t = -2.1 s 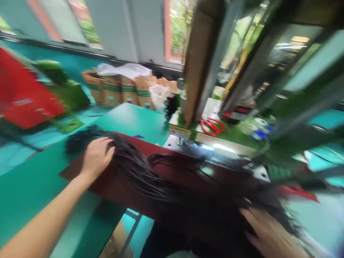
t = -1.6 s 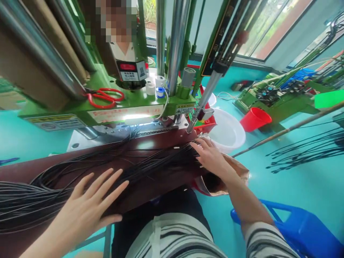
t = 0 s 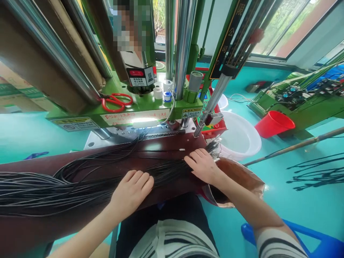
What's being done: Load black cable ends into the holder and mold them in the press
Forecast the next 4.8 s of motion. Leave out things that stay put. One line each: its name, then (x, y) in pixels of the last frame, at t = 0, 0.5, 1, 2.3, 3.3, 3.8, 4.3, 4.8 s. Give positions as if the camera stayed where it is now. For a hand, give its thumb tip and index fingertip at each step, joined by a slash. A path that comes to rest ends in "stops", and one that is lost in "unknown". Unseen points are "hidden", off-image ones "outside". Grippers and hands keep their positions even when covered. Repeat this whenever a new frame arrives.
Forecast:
large bundle of black cables: (99, 191) (115, 192) (137, 188) (96, 195) stops
small bunch of black cables with metal plugs: (157, 151) (159, 152) (174, 147) (158, 141) (177, 173) (178, 168) (174, 168) (177, 174)
left hand: (149, 185)/(150, 182) (160, 155)/(159, 154) (179, 144)/(178, 146) (162, 148)/(159, 148) (183, 173)/(180, 177) (180, 161)/(183, 157) (181, 167)/(177, 173) (183, 174)/(184, 178)
right hand: (189, 165)/(185, 158) (191, 173)/(188, 171) (189, 169)/(186, 168) (178, 186)/(177, 163) (191, 146)/(182, 141) (193, 149)/(185, 142) (185, 150)/(181, 139) (184, 139)/(176, 149)

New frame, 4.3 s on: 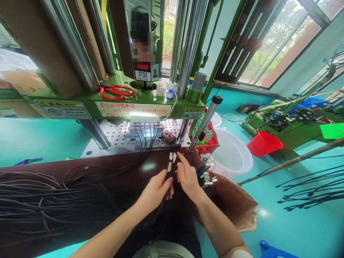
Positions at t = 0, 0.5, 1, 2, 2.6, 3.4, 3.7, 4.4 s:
small bunch of black cables with metal plugs: (169, 179) (171, 185) (166, 189) (153, 180) (166, 182) (159, 174) (165, 177) (163, 176)
slotted metal holder bar: (166, 147) (166, 147) (166, 147) (169, 157) (175, 155) (180, 152) (176, 155) (175, 156)
left hand: (175, 178)/(171, 184) (177, 185)/(177, 190) (175, 179)/(173, 187) (163, 167)/(162, 169) (177, 174)/(173, 175) (169, 160)/(164, 167) (175, 165)/(171, 172) (170, 164)/(165, 168)
right hand: (180, 162)/(177, 152) (180, 151)/(172, 160) (160, 169)/(151, 168) (186, 169)/(181, 167) (184, 165)/(179, 157) (188, 164)/(184, 156) (184, 168)/(180, 159) (184, 167)/(179, 159)

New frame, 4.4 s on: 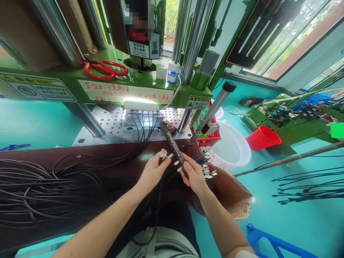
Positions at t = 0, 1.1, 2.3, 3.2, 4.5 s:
small bunch of black cables with metal plugs: (162, 171) (160, 171) (153, 178) (155, 176) (156, 177)
slotted metal holder bar: (175, 149) (171, 152) (165, 151) (164, 154) (164, 156)
left hand: (170, 158)/(164, 162) (164, 155)/(160, 161) (137, 149)/(144, 151) (152, 152)/(152, 157) (152, 151)/(148, 162)
right hand: (185, 161)/(180, 152) (183, 164)/(177, 156) (180, 165)/(175, 157) (179, 166)/(173, 158) (179, 171)/(173, 161)

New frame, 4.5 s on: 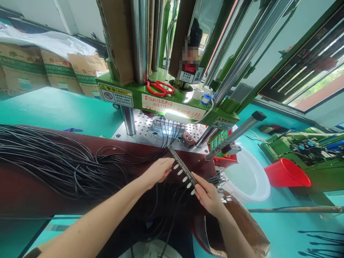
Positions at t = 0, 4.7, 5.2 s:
small bunch of black cables with metal plugs: (173, 185) (184, 180) (184, 180)
slotted metal holder bar: (183, 166) (197, 176) (197, 176)
slotted metal holder bar: (169, 122) (180, 141) (181, 145)
small bunch of black cables with molded ends: (167, 136) outside hidden
left hand: (175, 159)/(169, 169) outside unknown
right hand: (195, 186)/(190, 174) (197, 146)/(197, 146) (196, 157)/(196, 153)

